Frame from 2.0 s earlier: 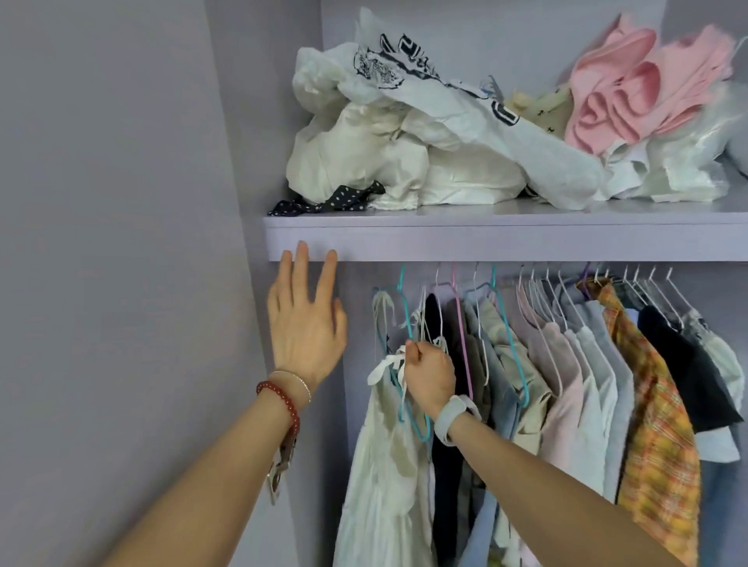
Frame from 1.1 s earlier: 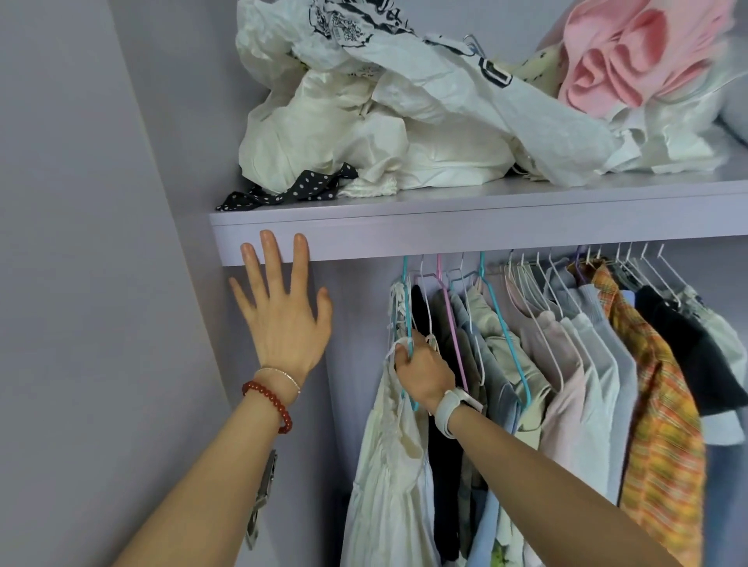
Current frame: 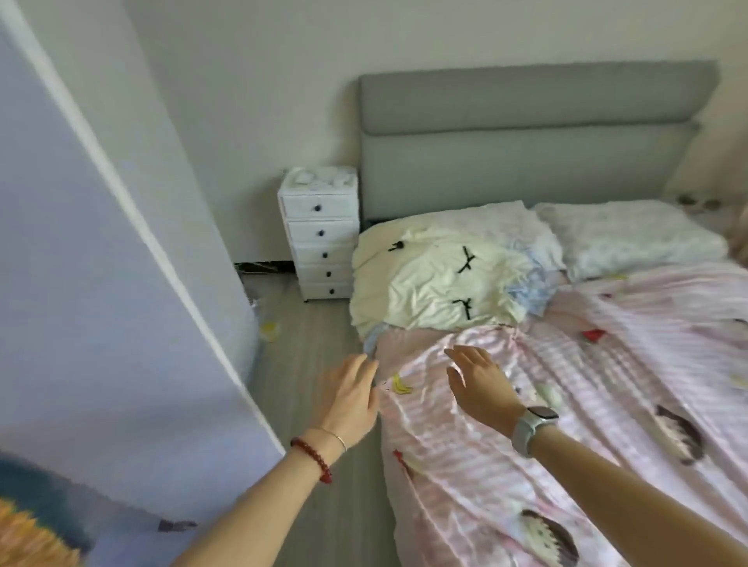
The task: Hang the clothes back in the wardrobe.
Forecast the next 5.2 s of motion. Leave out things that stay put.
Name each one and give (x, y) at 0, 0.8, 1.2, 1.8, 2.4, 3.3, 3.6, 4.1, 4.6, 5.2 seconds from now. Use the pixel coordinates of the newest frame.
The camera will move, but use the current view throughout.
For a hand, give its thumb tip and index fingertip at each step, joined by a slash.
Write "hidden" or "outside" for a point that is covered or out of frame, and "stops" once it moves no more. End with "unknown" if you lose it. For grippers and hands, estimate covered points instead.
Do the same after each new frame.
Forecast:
cream dress with black bows on hanger: (432, 281) (432, 281) (434, 281) (438, 277) (449, 281) (340, 390) (231, 505) outside outside outside
left hand: (373, 387)/(373, 361) (457, 304)/(457, 295) (448, 333)/(450, 320) (450, 324)/(450, 319) (466, 202)/(462, 183) (271, 319)/(283, 349) outside unknown
right hand: (448, 365)/(443, 344) (527, 307)/(524, 310) (513, 309)/(510, 310) (516, 285)/(513, 283) (529, 239)/(534, 254) (428, 267)/(427, 269) (217, 386)/(220, 367) outside unknown

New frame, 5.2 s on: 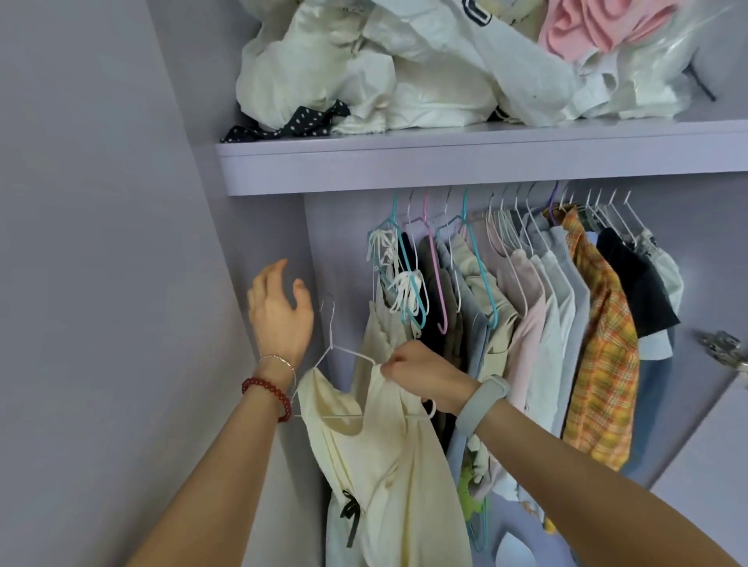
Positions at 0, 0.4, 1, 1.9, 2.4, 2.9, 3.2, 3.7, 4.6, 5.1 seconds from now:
cream dress with black bows on hanger: (392, 474) (357, 386) (365, 364) (369, 397) stops
left hand: (293, 281)/(280, 258) (303, 233)/(285, 192) (330, 206)/(313, 158) (356, 252)/(337, 204) (697, 566)/(693, 513) unknown
right hand: (385, 366)/(396, 375) (399, 278)/(400, 292) (395, 251)/(400, 252) (440, 299)/(441, 269) outside unknown

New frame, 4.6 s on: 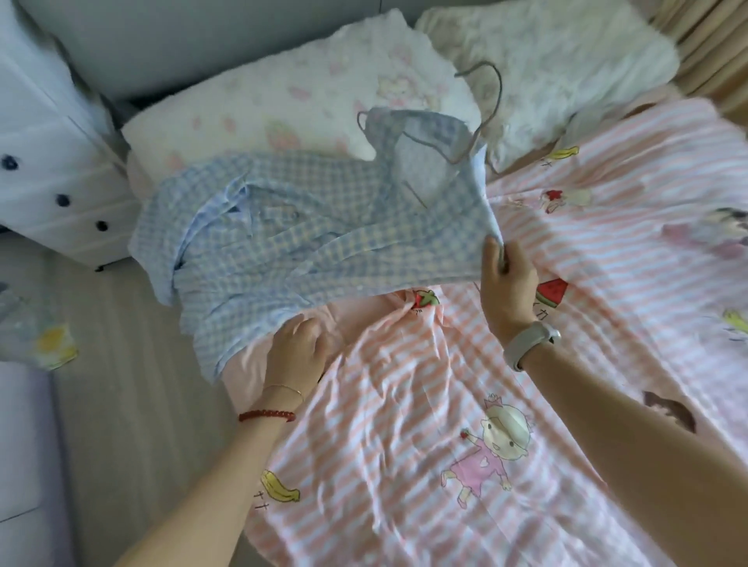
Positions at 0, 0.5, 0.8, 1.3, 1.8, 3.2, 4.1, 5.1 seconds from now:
blue gingham dress on pink hanger: (321, 234) (310, 470) outside outside hidden hidden hidden hidden

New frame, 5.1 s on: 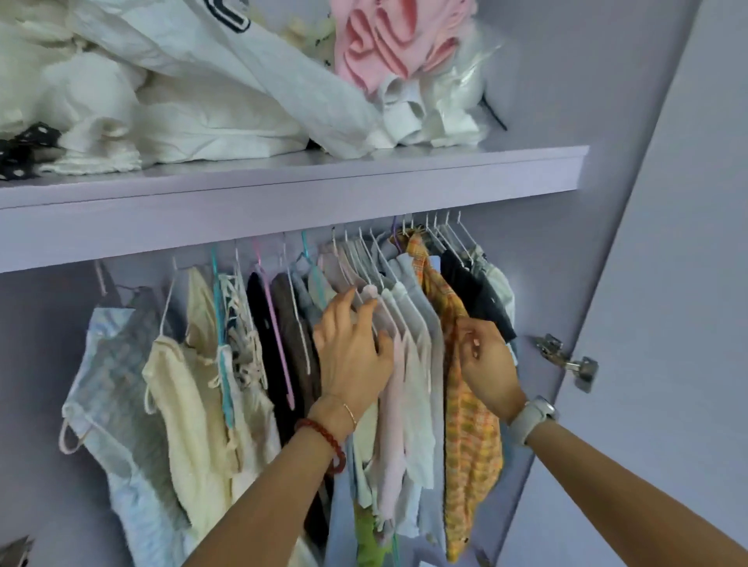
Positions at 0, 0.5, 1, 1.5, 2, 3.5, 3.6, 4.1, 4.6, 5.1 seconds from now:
orange plaid shirt: (467, 421) (481, 381) (470, 395) (457, 392) (456, 392) (460, 391) (460, 391) (441, 397) (437, 403) (455, 403)
black collared shirt: (479, 298) (478, 321) (435, 330) (440, 328) (456, 315) (474, 298) stops
pale pink top: (389, 433) (408, 396) (410, 390) (408, 400) (404, 399) (399, 384) (400, 382) (374, 382) (361, 400) (383, 371)
beige garment: (365, 450) (365, 450) (365, 450) (365, 450) (365, 450) (379, 374) (382, 373) (351, 385) (323, 385) (350, 395)
left hand: (380, 331)/(374, 300) (490, 293)/(482, 276) (448, 313)/(436, 285) (428, 290)/(429, 276) (438, 307)/(427, 287) (381, 290)/(364, 278) (381, 289)/(366, 273) (330, 294)/(325, 288) (281, 310)/(279, 306) (334, 315)/(334, 287)
right hand: (468, 340)/(457, 336) (511, 284)/(509, 269) (478, 288)/(488, 260) (433, 287)/(468, 259) (476, 272)/(485, 275) (416, 291)/(411, 300) (409, 293)/(399, 300) (388, 299)/(383, 292) (339, 308)/(372, 269) (384, 292)/(397, 269)

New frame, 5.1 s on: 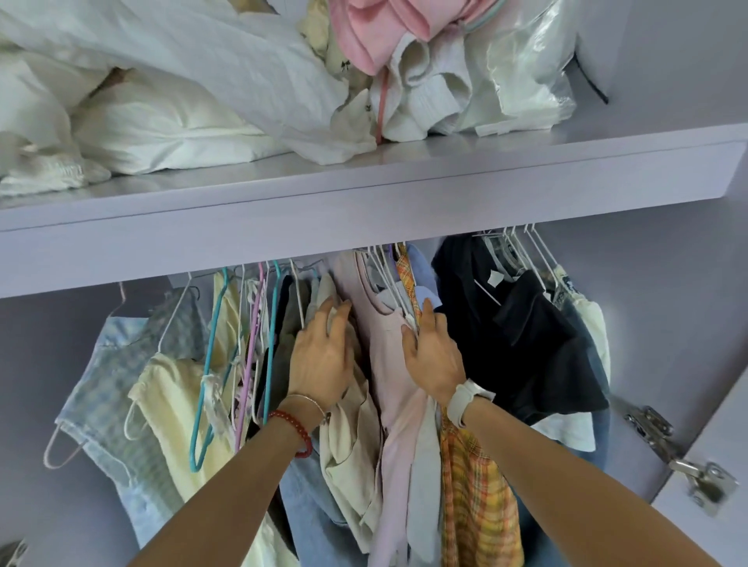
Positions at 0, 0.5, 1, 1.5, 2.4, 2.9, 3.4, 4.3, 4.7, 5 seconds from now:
white tie-strap dress on teal hanger: (231, 386) (231, 386) (231, 386) (232, 508) (248, 498) (222, 491) (221, 435) (250, 476) (197, 508) (147, 509)
cream dress with black bows on hanger: (175, 427) (175, 427) (175, 427) (175, 427) (207, 542) (181, 535) (156, 462) (206, 517) (167, 531) (132, 523)
blue gingham dress on pink hanger: (111, 403) (111, 403) (111, 403) (111, 403) (111, 403) (111, 403) (111, 403) (111, 403) (116, 545) (79, 536)
orange plaid shirt: (477, 491) (502, 475) (504, 489) (478, 394) stops
pale pink top: (395, 421) (413, 414) (413, 409) (400, 382) stops
beige garment: (351, 444) (361, 432) (367, 442) (350, 443) (373, 448) (353, 462) (377, 457) (369, 382) (359, 396) (359, 396)
long black garment: (289, 369) (289, 369) (289, 369) (289, 369) (289, 369) (285, 419) (301, 450) (300, 436) (287, 390) (287, 390)
left hand: (342, 345)/(346, 311) (413, 308)/(404, 287) (367, 317)/(368, 290) (224, 367)/(222, 338) (203, 361)/(207, 359) (167, 368)/(154, 362) (310, 332)/(303, 316) (183, 358)/(171, 332) (127, 370)/(127, 372) (102, 373)/(107, 367)
right hand: (405, 323)/(428, 293) (441, 319)/(445, 297) (439, 325)/(433, 301) (293, 349)/(308, 328) (314, 338)/(306, 342) (295, 344)/(292, 340) (339, 329)/(334, 319) (298, 357)/(294, 319) (152, 399)/(192, 362) (143, 410)/(156, 363)

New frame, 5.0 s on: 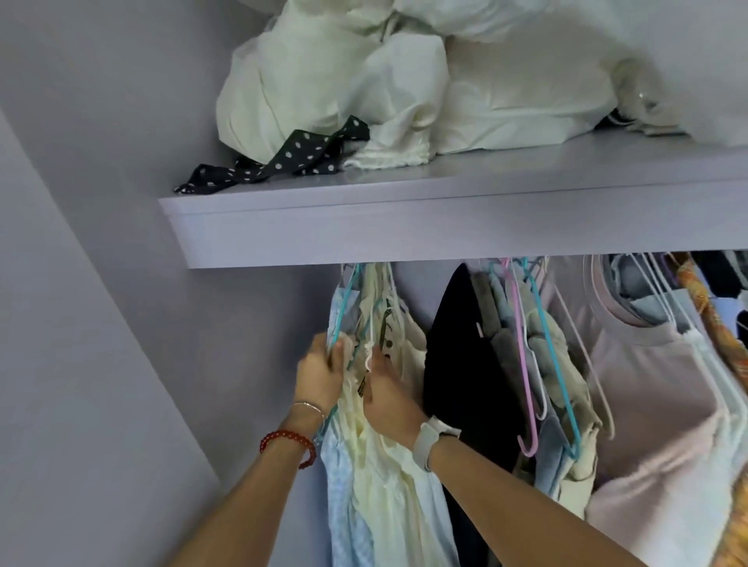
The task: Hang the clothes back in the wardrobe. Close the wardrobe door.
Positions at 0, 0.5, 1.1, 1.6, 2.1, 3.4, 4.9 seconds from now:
white tie-strap dress on teal hanger: (415, 479) (406, 477) outside stops
cream dress with black bows on hanger: (376, 485) (372, 488) (357, 471) stops
blue gingham dress on pink hanger: (339, 485) (334, 481) (317, 393) stops
beige garment: (570, 409) (570, 409) (615, 533) hidden hidden hidden hidden
long black garment: (470, 386) (470, 386) (475, 456) hidden hidden outside outside
wardrobe door with dark edge handle: (70, 386) (70, 386) (70, 386) (70, 386) (70, 386) (70, 386) (121, 407)
left hand: (335, 339)/(330, 333) (334, 337)/(326, 316) (510, 368)/(508, 338) unknown
right hand: (367, 380)/(373, 337) (354, 366)/(350, 344) (597, 381)/(583, 332) unknown

